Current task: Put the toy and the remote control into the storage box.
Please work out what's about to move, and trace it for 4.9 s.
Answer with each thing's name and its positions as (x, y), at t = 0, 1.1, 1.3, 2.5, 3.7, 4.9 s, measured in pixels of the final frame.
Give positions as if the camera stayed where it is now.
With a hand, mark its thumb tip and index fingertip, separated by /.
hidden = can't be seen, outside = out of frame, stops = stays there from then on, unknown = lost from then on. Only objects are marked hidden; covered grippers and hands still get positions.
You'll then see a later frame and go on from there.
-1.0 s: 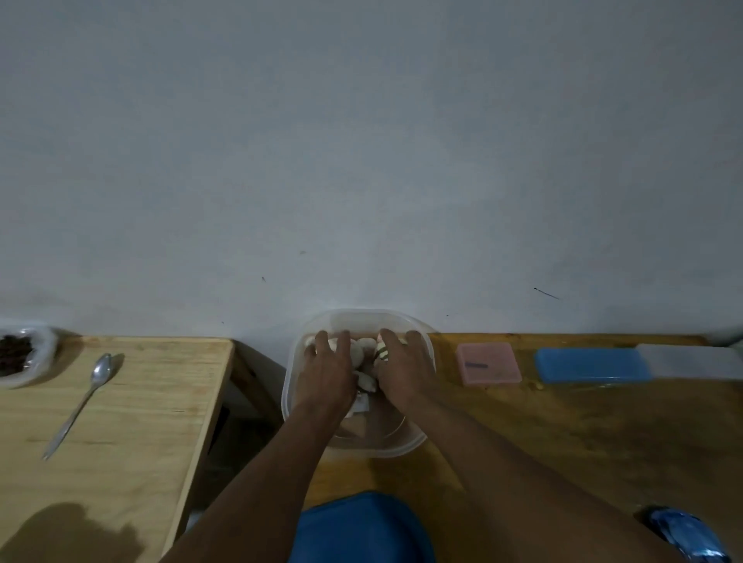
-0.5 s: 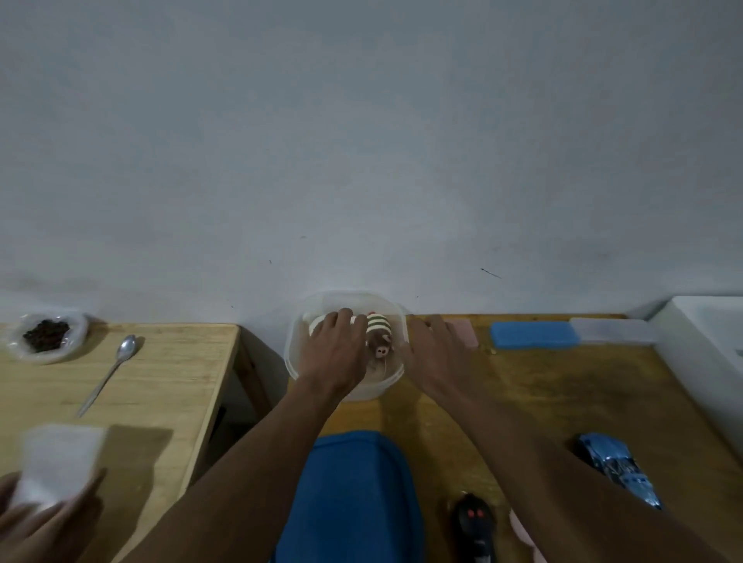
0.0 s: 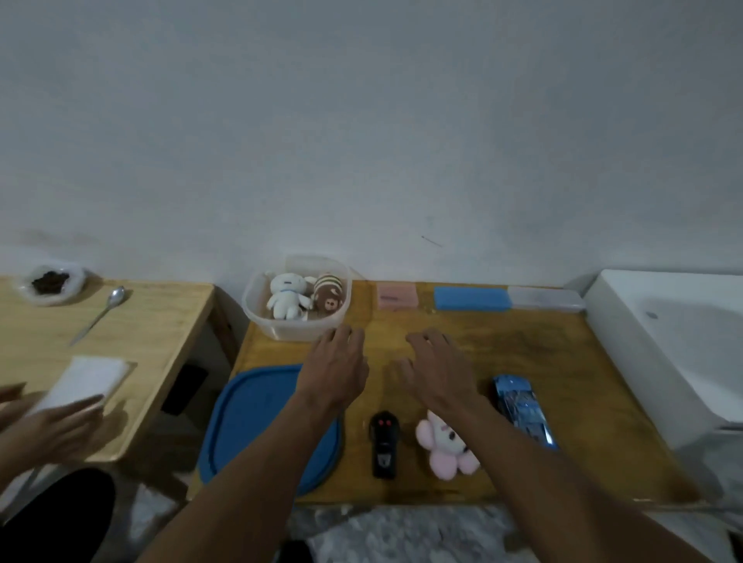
pink plush toy: (447, 445) (435, 435) (436, 436) (308, 277) (311, 318) (310, 313)
black remote control: (384, 443) hidden hidden hidden (285, 315) (274, 308)
left hand: (366, 353)/(362, 331) (400, 433)/(400, 408) (396, 435)/(398, 414) (276, 278)/(278, 263) (288, 311)/(290, 288) (247, 418)/(243, 397)
right hand: (403, 358)/(409, 341) (429, 443)/(428, 417) (429, 440)/(427, 419) (300, 273)/(306, 261) (307, 310)/(313, 302) (318, 422)/(323, 407)

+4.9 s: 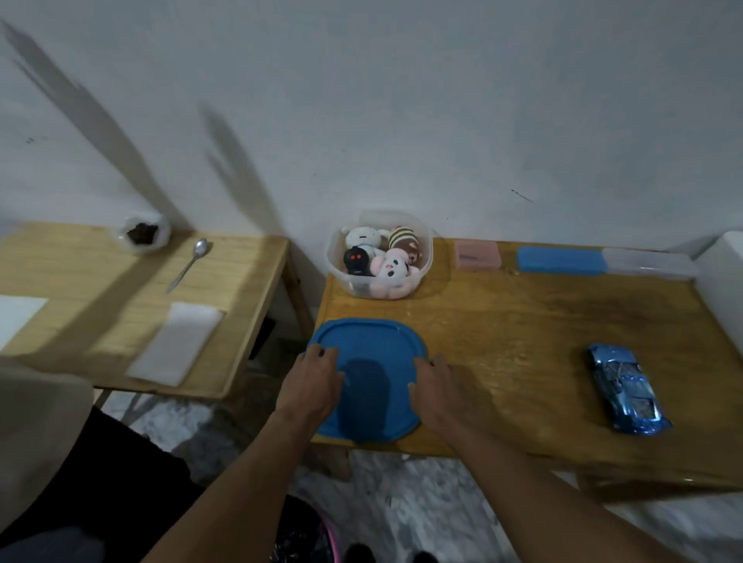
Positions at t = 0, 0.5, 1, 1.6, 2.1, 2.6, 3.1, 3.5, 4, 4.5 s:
blue plastic lid: (368, 378) (363, 378) (363, 353) (372, 267) (385, 254) stops
left hand: (343, 369)/(336, 349) (317, 387)/(312, 365) (309, 378)/(291, 323) (313, 279)/(309, 242) (337, 248)/(335, 234) (335, 239)/(335, 228) (332, 242)/(329, 237) (327, 240)/(327, 241) (328, 237)/(327, 233) (335, 227)/(332, 221)
right hand: (410, 378)/(413, 364) (412, 391)/(410, 370) (421, 374)/(413, 341) (430, 266)/(425, 259) (434, 242)/(433, 240) (432, 237)/(431, 237) (425, 239)/(424, 241) (428, 238)/(429, 239) (428, 244)/(422, 244) (422, 236)/(423, 232)

